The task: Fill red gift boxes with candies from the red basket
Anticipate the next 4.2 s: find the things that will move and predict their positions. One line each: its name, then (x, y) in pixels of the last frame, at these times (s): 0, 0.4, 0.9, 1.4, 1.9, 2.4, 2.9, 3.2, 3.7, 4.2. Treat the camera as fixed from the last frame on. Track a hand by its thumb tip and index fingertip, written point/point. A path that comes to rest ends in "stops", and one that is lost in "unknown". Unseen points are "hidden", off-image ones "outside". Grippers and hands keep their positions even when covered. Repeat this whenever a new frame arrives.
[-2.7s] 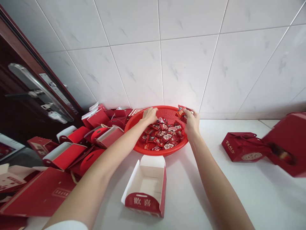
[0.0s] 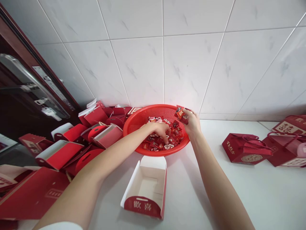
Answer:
left hand: (169, 143)/(169, 139) (166, 137)/(169, 136) (173, 140)/(172, 137) (169, 124)/(173, 123) (170, 121)/(170, 119) (169, 121)/(170, 122) (161, 117)/(164, 116) (153, 120)/(156, 117) (156, 126)/(152, 122) unknown

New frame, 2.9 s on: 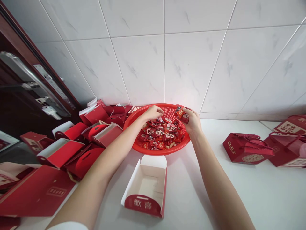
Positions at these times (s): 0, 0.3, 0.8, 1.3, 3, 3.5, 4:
red gift box with white lining and arched 歡喜 flap: (146, 188) (146, 188) (146, 188) (146, 188) (146, 188) (146, 188) (148, 202)
handful of red wrapped candies: (182, 113) (181, 114) (182, 114) (181, 114) (150, 127) (132, 183) (132, 205)
left hand: (162, 116)/(165, 115) (154, 119)/(156, 116) (157, 125)/(153, 121) unknown
right hand: (182, 109)/(184, 108) (181, 109)/(184, 108) (182, 109)/(184, 108) (182, 109)/(184, 108) (151, 117)/(154, 117) (147, 156)/(148, 162) (145, 189)/(141, 200)

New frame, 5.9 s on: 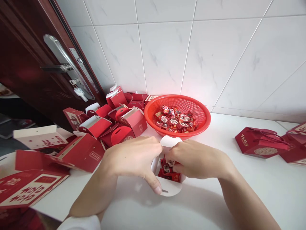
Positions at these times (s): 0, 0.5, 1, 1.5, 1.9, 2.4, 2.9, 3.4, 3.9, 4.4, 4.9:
red gift box with white lining and arched 歡喜 flap: hidden (172, 173) (180, 178) (184, 175) (177, 181) (185, 160) (197, 168) (198, 166) (197, 169) (197, 170) (202, 169)
handful of red wrapped candies: (170, 169) (176, 176) (176, 176) (176, 176) (176, 176) (176, 176) hidden hidden hidden hidden hidden

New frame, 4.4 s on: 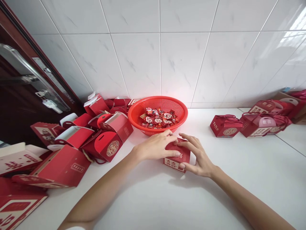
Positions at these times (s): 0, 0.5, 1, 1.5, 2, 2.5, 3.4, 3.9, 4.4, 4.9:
red gift box with white lining and arched 歡喜 flap: (177, 155) (181, 154) (190, 145) (193, 135) (207, 126) (218, 124) (222, 126) stops
red gift box with white lining: (119, 125) (119, 125) (119, 125) (119, 125) (119, 125) (119, 125) (119, 125) (120, 127) (129, 139) (165, 150)
dark red hexagonal gift box with ribbon: (226, 126) (226, 126) (226, 126) (226, 126) (231, 124) (243, 123) stops
left hand: (180, 154)/(178, 146) (181, 165)/(182, 143) (194, 156)/(188, 136) (189, 156)/(187, 130) (186, 158)/(188, 142) (185, 158)/(188, 144) (141, 116)/(144, 117) (118, 125)/(118, 118) (121, 133)/(125, 128) (174, 163)/(182, 154)
right hand: (178, 164)/(177, 145) (184, 160)/(177, 142) (193, 153)/(187, 133) (189, 140)/(184, 130) (208, 128)/(202, 121) (218, 125)/(214, 118) (172, 164)/(173, 171) (172, 164)/(172, 171) (172, 163)/(170, 168) (185, 148)/(180, 142)

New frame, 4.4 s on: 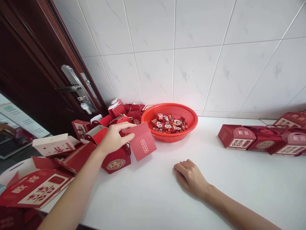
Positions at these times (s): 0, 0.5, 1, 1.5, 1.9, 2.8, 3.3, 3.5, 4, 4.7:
red gift box with white lining: (141, 140) (173, 154) (170, 154) (167, 156) (167, 163) (179, 163) (171, 160) stops
handful of red wrapped candies: hidden hidden hidden hidden hidden hidden hidden (175, 119) (181, 109) (183, 111)
left hand: (134, 134)/(138, 129) (180, 167)/(189, 160) (184, 169)/(183, 163) (163, 167)/(165, 147) (164, 179)/(165, 143) (175, 165)/(176, 149) (169, 120)/(170, 120) (168, 121)/(171, 122) (167, 128)/(168, 125) (170, 113)/(169, 108)
right hand: (178, 169)/(177, 174) (193, 155)/(188, 149) (185, 155)/(183, 152) (182, 155)/(180, 159) (181, 154)/(176, 156) (178, 113)/(179, 117) (178, 128)/(172, 122) (176, 125)/(174, 121) (178, 113)/(179, 112) (177, 106)/(180, 109)

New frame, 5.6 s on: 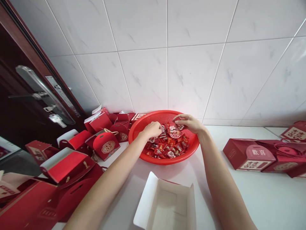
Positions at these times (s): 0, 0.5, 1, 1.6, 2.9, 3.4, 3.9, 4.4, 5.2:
handful of red wrapped candies: (179, 122) (179, 122) (178, 122) (182, 117) stops
left hand: (159, 132)/(162, 136) (170, 128)/(172, 130) (174, 123)/(173, 125) (164, 141)/(172, 137) (165, 127)/(171, 124) (167, 122)/(173, 122) (174, 123)/(171, 127) (177, 122)/(176, 122) (178, 117)/(176, 118)
right hand: (175, 123)/(174, 122) (176, 123)/(176, 122) (174, 126)/(175, 121) (179, 121)/(179, 116) (178, 121)/(177, 117) (177, 122)/(178, 117) (176, 120)/(178, 117) (176, 119)/(178, 118) (174, 120)/(176, 118)

